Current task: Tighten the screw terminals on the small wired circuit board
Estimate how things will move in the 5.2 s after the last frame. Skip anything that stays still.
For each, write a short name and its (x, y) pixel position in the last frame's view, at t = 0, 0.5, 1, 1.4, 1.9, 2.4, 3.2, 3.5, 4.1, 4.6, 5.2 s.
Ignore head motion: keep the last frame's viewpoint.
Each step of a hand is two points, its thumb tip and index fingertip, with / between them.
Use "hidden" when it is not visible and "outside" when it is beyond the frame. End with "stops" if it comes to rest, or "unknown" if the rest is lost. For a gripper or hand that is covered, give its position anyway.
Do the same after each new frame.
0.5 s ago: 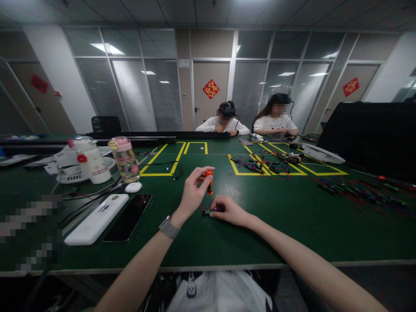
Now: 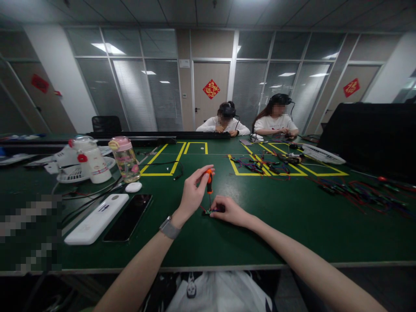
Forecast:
left hand: (209, 174)/(214, 166) (209, 175)/(216, 167) (214, 179)/(217, 172) (212, 177)/(215, 166) (211, 179)/(217, 166) (215, 181)/(217, 171) (215, 179)/(216, 172) (211, 175)/(215, 167) (210, 176)/(216, 170) (214, 179)/(214, 173) (213, 177)/(215, 171)

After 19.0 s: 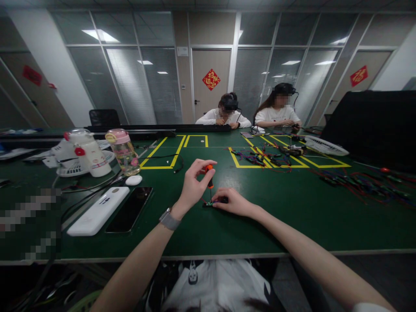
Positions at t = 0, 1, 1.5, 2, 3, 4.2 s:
left hand: (214, 170)/(217, 164) (211, 168)/(218, 162) (216, 171)/(219, 166) (211, 168)/(219, 160) (210, 168)/(217, 157) (247, 197)/(258, 185)
right hand: (213, 205)/(211, 205) (213, 206)/(211, 204) (213, 206)/(211, 204) (214, 206)/(211, 204) (213, 206)/(211, 204) (208, 181)/(207, 162)

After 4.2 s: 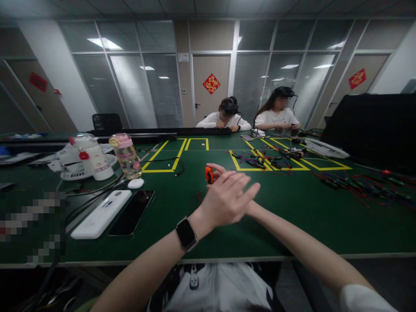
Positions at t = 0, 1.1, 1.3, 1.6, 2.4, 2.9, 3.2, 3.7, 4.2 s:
left hand: (248, 200)/(258, 187) (326, 243)/(316, 236) (324, 243)/(312, 237) (328, 252)/(324, 245) (308, 246)/(303, 241) (242, 173)/(237, 177) (222, 163)/(228, 165) (219, 165)/(229, 170) (225, 171)/(227, 173)
right hand: (209, 183)/(208, 165) (211, 187)/(205, 169) (210, 187)/(205, 169) (212, 187)/(206, 168) (212, 188)/(206, 169) (216, 179)/(214, 168) (212, 187)/(219, 165) (206, 211)/(200, 203) (211, 213)/(203, 206)

